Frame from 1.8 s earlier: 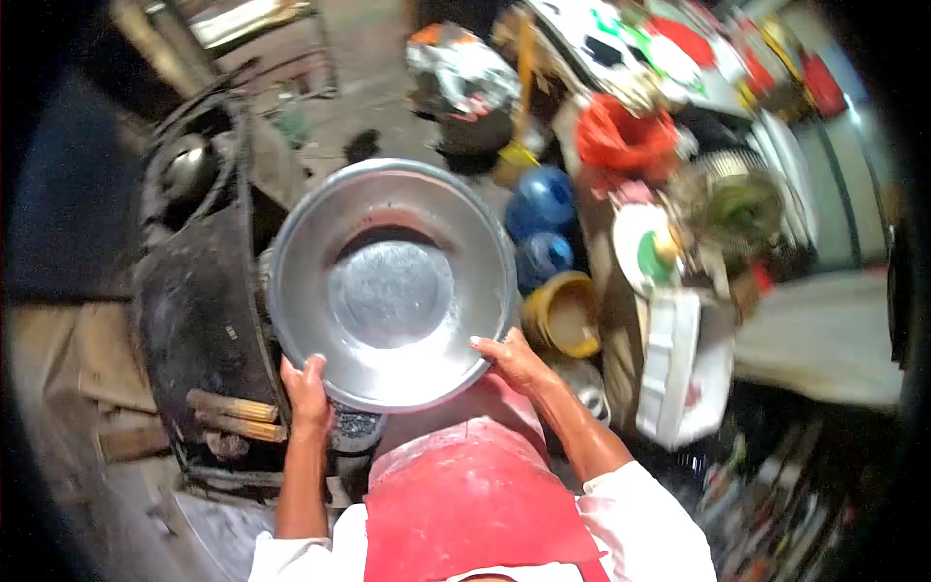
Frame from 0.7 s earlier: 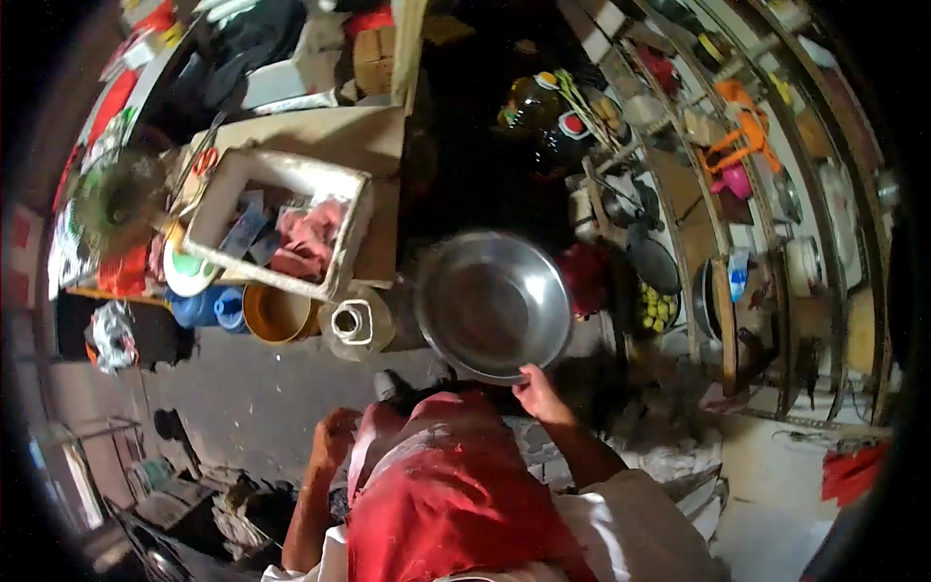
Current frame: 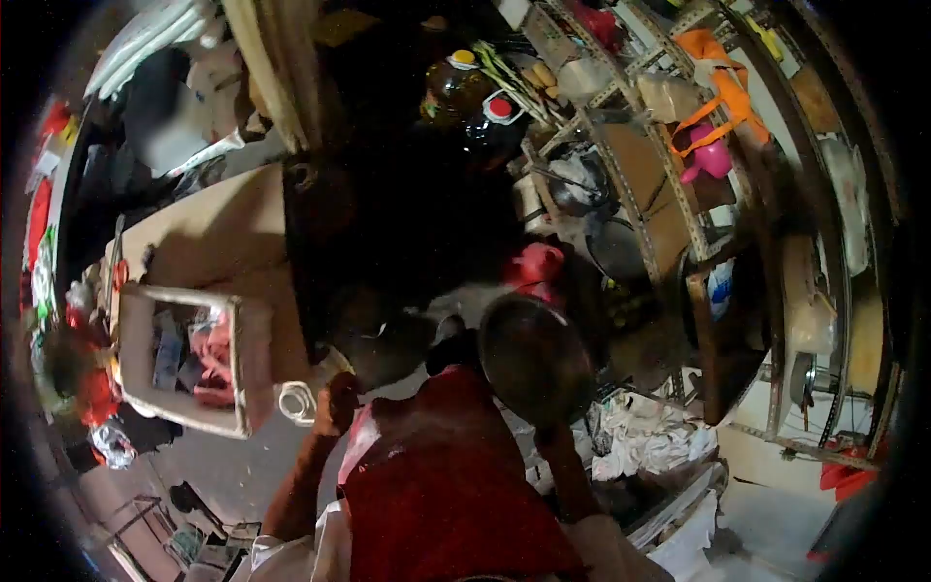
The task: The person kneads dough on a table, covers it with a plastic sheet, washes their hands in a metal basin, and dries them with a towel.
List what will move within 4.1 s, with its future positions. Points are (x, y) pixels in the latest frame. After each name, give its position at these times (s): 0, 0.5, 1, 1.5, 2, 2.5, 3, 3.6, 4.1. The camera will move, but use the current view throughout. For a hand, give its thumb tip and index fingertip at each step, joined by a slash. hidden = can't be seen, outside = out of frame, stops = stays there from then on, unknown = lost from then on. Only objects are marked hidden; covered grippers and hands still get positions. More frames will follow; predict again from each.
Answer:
metal basin: (535, 359) (496, 216) (415, 79) outside outside outside hidden hidden hidden
left hand: (353, 386)/(356, 382) (354, 246)/(356, 257) (298, 100)/(304, 109) (278, 110)/(282, 110) (311, 84)/(313, 87) (319, 69)/(320, 72) (373, 209)/(374, 209) (496, 213)/(497, 212) (554, 304)/(551, 301)
right hand: (544, 422)/(541, 424) (538, 266)/(538, 265) (448, 113)/(450, 111) outside outside outside (383, 68)/(378, 73) outside outside/(765, 314)

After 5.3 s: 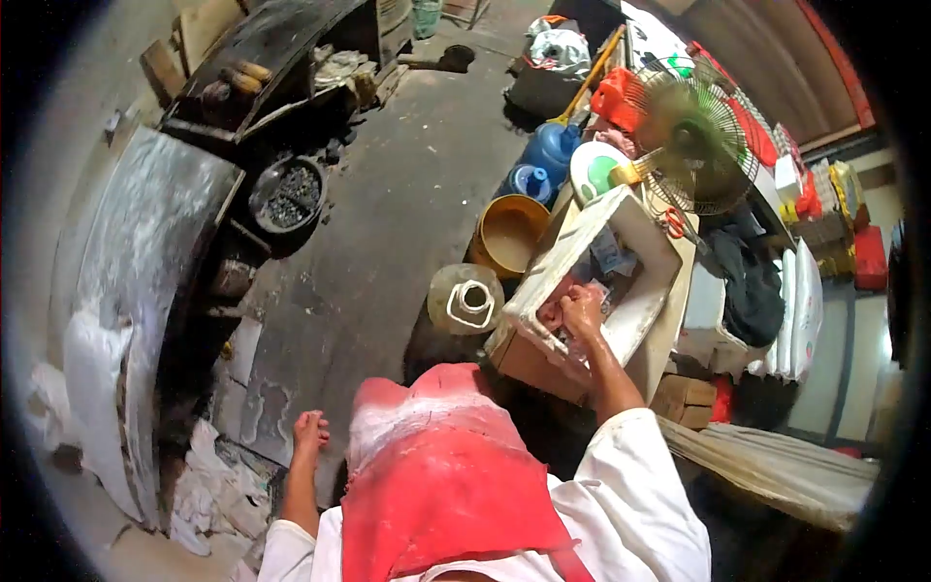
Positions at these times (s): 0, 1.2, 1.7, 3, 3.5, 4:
pink towel: (567, 307) (303, 166) (348, 108) (378, 159) (366, 105) (587, 458)
left hand: (316, 415)/(321, 417) (349, 183)/(367, 176) (365, 113)/(391, 113) (315, 180)/(326, 172) (354, 147)/(359, 145) (341, 211)/(349, 209)
right hand: (565, 297)/(571, 294) (359, 126)/(359, 135) (322, 101)/(326, 102) (424, 143)/(423, 147) (396, 218)/(409, 210) (417, 280)/(428, 278)

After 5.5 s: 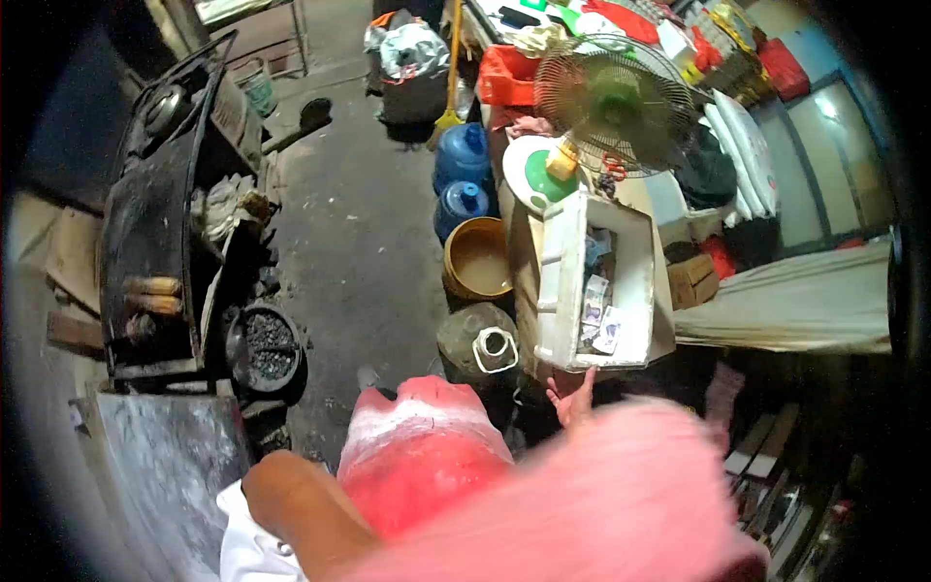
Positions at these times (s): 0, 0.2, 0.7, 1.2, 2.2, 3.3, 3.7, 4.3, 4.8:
pink towel: (596, 502) (482, 499) (438, 495) (583, 560) (348, 461) (407, 332) (504, 391) (359, 284) (312, 317)
white foam box: (596, 282) (599, 282) (603, 285) (569, 291) (487, 242) stops
left hand: (413, 437)/(416, 429) (415, 436)/(418, 427) (408, 430)/(411, 423) (364, 457)/(368, 456) (339, 448)/(344, 454) (445, 348)/(436, 320) (494, 412)/(504, 397) (415, 346)/(401, 316) (350, 220)/(411, 195)
right hand: (597, 369)/(571, 367) (594, 368)/(568, 365) (597, 354)/(575, 353) (566, 375)/(563, 368) (490, 294)/(488, 302) (385, 272)/(389, 267) (373, 348)/(375, 339) (434, 313)/(429, 304) (372, 326)/(370, 307)

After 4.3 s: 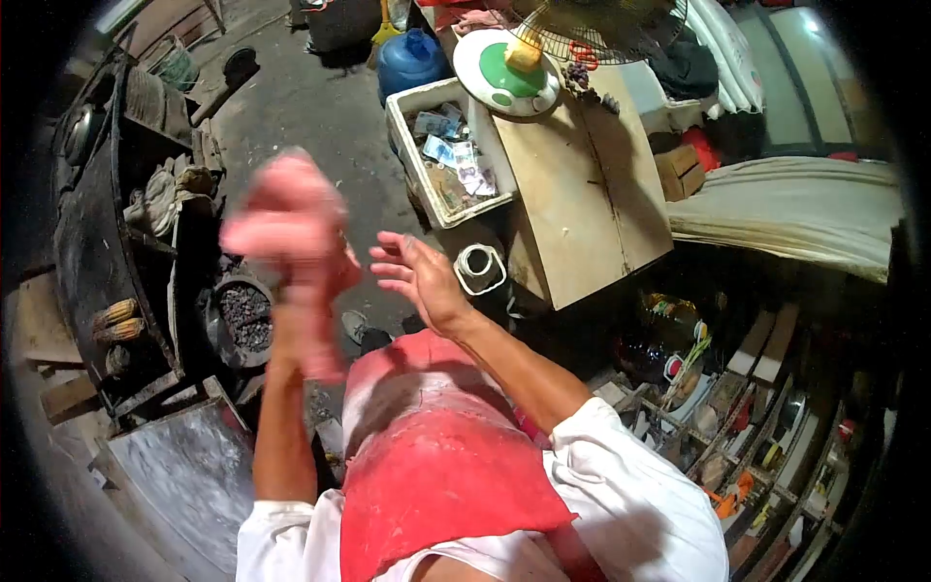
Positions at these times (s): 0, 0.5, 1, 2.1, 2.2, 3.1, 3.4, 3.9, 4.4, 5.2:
pink towel: (295, 247) (256, 300) (331, 395) (446, 258) (522, 242) (567, 215) stops
left hand: (377, 309)/(354, 273) (242, 186)/(317, 123) (288, 154)/(284, 143) (301, 356)/(298, 344) (283, 372)/(282, 364) (260, 282)/(260, 281) (256, 263)/(256, 262) (269, 274)/(269, 271) (272, 257)/(270, 254) (271, 263)/(272, 260)
right hand: (395, 256)/(388, 244) (323, 294)/(318, 269) (287, 386)/(272, 357) (491, 252)/(482, 257) (558, 246)/(549, 247) (536, 100)/(540, 112) (537, 105)/(539, 115) stops

